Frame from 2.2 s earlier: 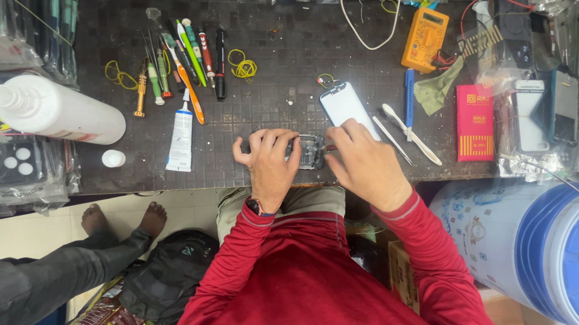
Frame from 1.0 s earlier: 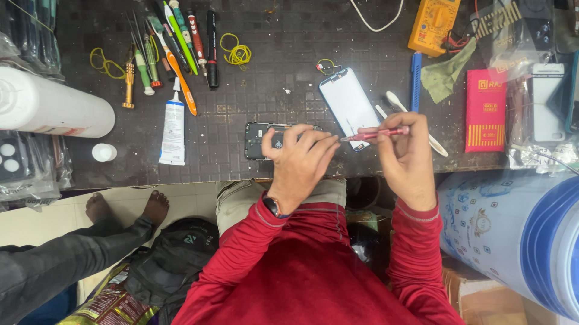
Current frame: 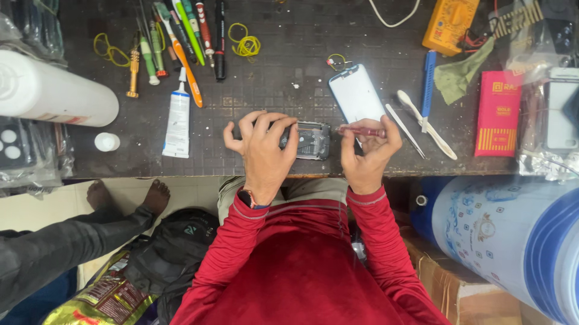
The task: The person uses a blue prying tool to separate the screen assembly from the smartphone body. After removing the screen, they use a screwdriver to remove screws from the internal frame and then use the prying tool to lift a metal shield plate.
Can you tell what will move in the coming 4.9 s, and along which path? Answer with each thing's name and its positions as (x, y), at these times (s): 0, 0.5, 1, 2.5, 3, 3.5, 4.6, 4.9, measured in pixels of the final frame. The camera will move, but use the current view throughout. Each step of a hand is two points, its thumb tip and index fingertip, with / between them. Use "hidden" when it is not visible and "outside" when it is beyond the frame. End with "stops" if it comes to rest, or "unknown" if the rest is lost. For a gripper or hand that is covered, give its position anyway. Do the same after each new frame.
pink precision screwdriver: (362, 132) (363, 131) hidden (347, 123) (348, 124) (348, 125) (419, 120) (418, 120)
left hand: (296, 127)/(294, 123) (297, 128)/(296, 124) (299, 130)/(297, 124) (300, 129)/(298, 123) (300, 129)/(297, 122) (299, 129)/(296, 122) (358, 126)/(356, 120) (339, 122)/(338, 111)
right hand: (349, 132)/(385, 115) (351, 132)/(383, 117) (346, 124)/(354, 121) (351, 125)/(353, 118) (350, 133)/(348, 125) (349, 133)/(351, 120) (424, 120)/(437, 115) (423, 120)/(444, 114)

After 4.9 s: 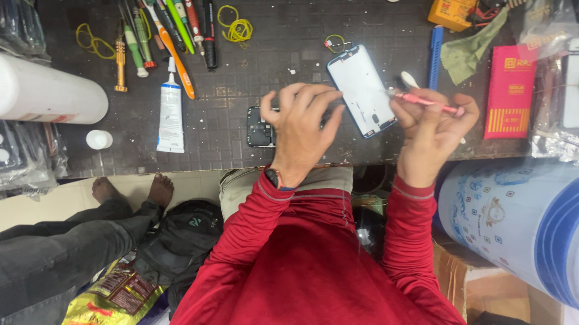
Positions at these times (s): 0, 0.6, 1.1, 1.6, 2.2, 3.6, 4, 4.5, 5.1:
pink precision screwdriver: (423, 102) (363, 112) (354, 108) (342, 104) (340, 107) hidden (338, 110) (346, 107) (350, 106)
left hand: (340, 108)/(339, 96) (301, 111)/(298, 108) stops
right hand: (430, 102)/(451, 95) (351, 113)/(381, 97) (339, 109)/(349, 103) (341, 111)/(344, 100) (345, 106)/(347, 97) (348, 116)/(340, 105) (341, 113)/(342, 104) (346, 116)/(350, 100) (341, 111)/(352, 97)

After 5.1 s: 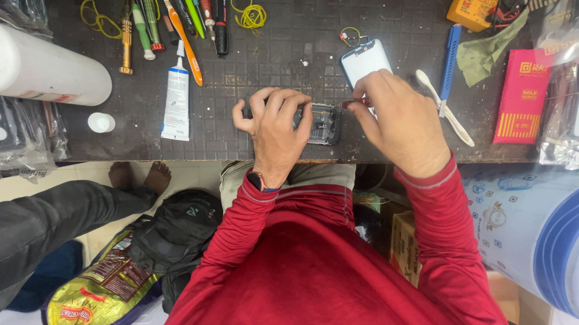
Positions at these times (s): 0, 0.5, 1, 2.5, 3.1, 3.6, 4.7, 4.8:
pink precision screwdriver: (360, 103) (371, 106) (436, 111) hidden hidden hidden hidden hidden
left hand: (308, 108)/(306, 103) (328, 119)/(323, 102) (368, 112)/(364, 107) (314, 111)/(315, 106) stops
right hand: (350, 107)/(363, 94) (374, 109)/(380, 100) (452, 111)/(458, 105) (344, 122)/(354, 119) (344, 125)/(349, 120) (348, 130)/(342, 120) (347, 125)/(354, 118) (348, 125)/(350, 119)

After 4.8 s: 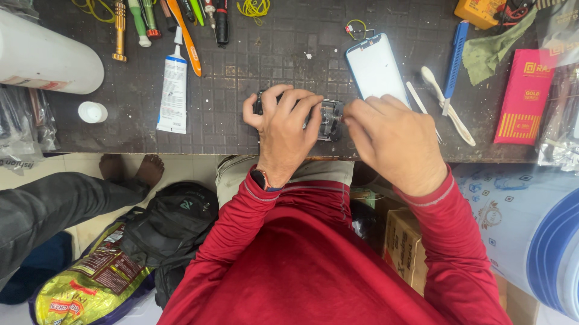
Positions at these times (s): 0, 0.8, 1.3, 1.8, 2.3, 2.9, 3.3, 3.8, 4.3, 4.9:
black opened smartphone body: (302, 118) (302, 118) (302, 118) (302, 118) (302, 118) (302, 118) (307, 114) (300, 113) (282, 111) (306, 136)
pink precision screwdriver: hidden hidden hidden (347, 118) (348, 116) (408, 111) (385, 135) (387, 105) (372, 75) (365, 85)
small black shield plate: hidden hidden hidden hidden hidden hidden hidden hidden (280, 63) (307, 89)
left hand: (318, 107)/(318, 100) (320, 109)/(321, 103) (321, 110)/(321, 103) (321, 111)/(322, 104) (322, 111)/(322, 104) (333, 131)/(327, 99) (316, 147)/(320, 97) (313, 135)/(293, 97) (293, 97)/(284, 78) (303, 126)/(310, 106)
right hand: (350, 121)/(352, 115) (349, 121)/(355, 114) (350, 124)/(353, 115) (350, 122)/(354, 113) (358, 121)/(357, 115) (412, 111)/(429, 95) (390, 129)/(407, 106) (376, 119)/(389, 90) (362, 80)/(377, 62) (445, 88)/(464, 83)

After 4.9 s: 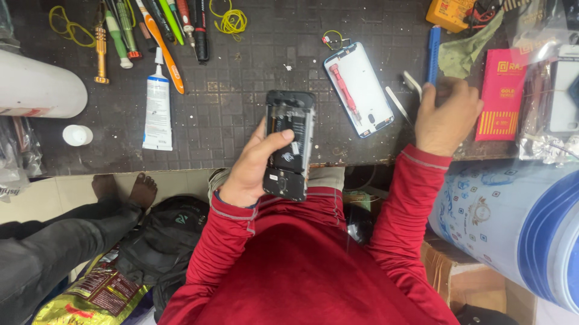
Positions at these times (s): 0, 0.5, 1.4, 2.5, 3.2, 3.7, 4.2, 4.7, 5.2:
black opened smartphone body: (289, 145) (310, 170) (304, 171) stops
blue prying blade tool: (432, 61) (480, 50) (421, 145) (388, 195) (392, 180) (394, 174) (422, 177) (375, 137) (421, 106)
small black shield plate: (291, 98) (312, 129) (300, 130) (304, 135) (301, 132) (305, 129) (298, 125) (306, 129) (381, 91)
left hand: (290, 134)/(296, 114) (311, 160)/(334, 139) (276, 137)/(329, 138) (265, 139)/(330, 141) (264, 137)/(326, 137) (272, 137)/(322, 131) (270, 134)/(318, 126) (273, 134)/(328, 130) (266, 135)/(323, 129)
right hand: (428, 89)/(446, 83) (461, 94)/(477, 82) (375, 139)/(380, 133) (349, 155)/(363, 149) (356, 152)/(364, 145) (367, 146)/(356, 129) (386, 123)/(372, 111) (336, 123)/(338, 117) (404, 96)/(404, 101)

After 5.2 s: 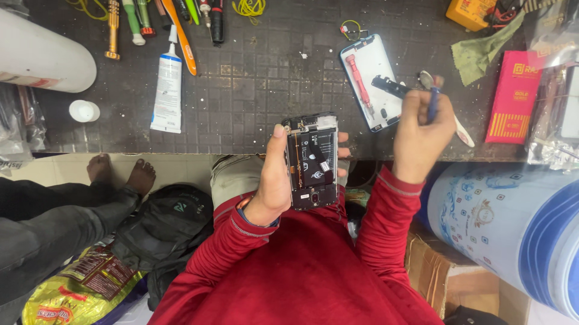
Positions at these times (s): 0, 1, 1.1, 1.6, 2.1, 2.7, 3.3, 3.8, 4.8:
black opened smartphone body: (312, 162) (313, 168) (313, 168) (306, 168) (311, 179) (290, 121) (284, 133) (283, 138) (272, 136)
blue prying blade tool: (432, 105) (331, 63) (330, 54) (313, 54) stops
left hand: (275, 125)/(332, 123) (298, 139)/(330, 138) (297, 140)/(329, 137) (274, 129)/(325, 129) (295, 135)/(321, 149) (240, 132)/(258, 102) (267, 142)/(250, 112) (268, 143)/(257, 122) (257, 129)/(241, 114)
right hand: (415, 95)/(414, 100) (334, 99)/(347, 77) (327, 92)/(338, 69) (330, 102)/(336, 81) (333, 143)/(327, 138) (333, 143)/(337, 124) (307, 164)/(334, 121) (302, 162)/(327, 110) (487, 117)/(512, 110)

